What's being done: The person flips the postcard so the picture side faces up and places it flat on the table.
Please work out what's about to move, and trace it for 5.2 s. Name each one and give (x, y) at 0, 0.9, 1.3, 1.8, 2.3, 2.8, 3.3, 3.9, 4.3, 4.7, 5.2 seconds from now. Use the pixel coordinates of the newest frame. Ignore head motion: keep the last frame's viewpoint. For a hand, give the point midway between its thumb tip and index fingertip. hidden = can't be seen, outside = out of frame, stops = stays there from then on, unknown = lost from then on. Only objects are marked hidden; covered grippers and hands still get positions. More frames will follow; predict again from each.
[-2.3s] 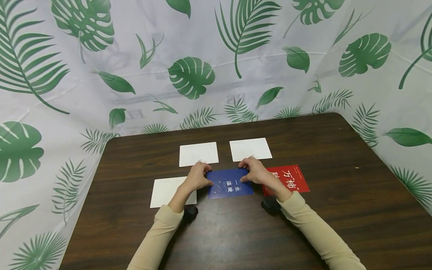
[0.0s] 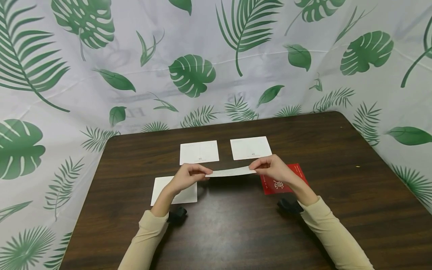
blue postcard with white back: (230, 173) (231, 182) (230, 184) stops
left hand: (210, 174) (213, 185) (212, 187) (213, 188) (213, 188) (215, 184) (231, 176) (254, 173) (266, 172) stops
right hand: (254, 170) (251, 183) (250, 185) (250, 187) (250, 186) (250, 183) (259, 177) (275, 172) (284, 170) (292, 167) (297, 167)

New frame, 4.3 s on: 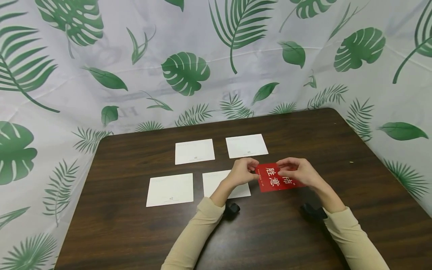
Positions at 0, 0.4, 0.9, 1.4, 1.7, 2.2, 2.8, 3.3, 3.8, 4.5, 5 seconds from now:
red postcard with white back: (280, 176) (280, 176) (280, 176) (280, 176) (281, 176) (281, 176) (281, 176) (282, 167) (286, 166) (286, 175) (285, 176)
right hand: (280, 168) (287, 165) (292, 164) (292, 165) (292, 167) (292, 165) (297, 166) (304, 162) (306, 159) (302, 170) (301, 172)

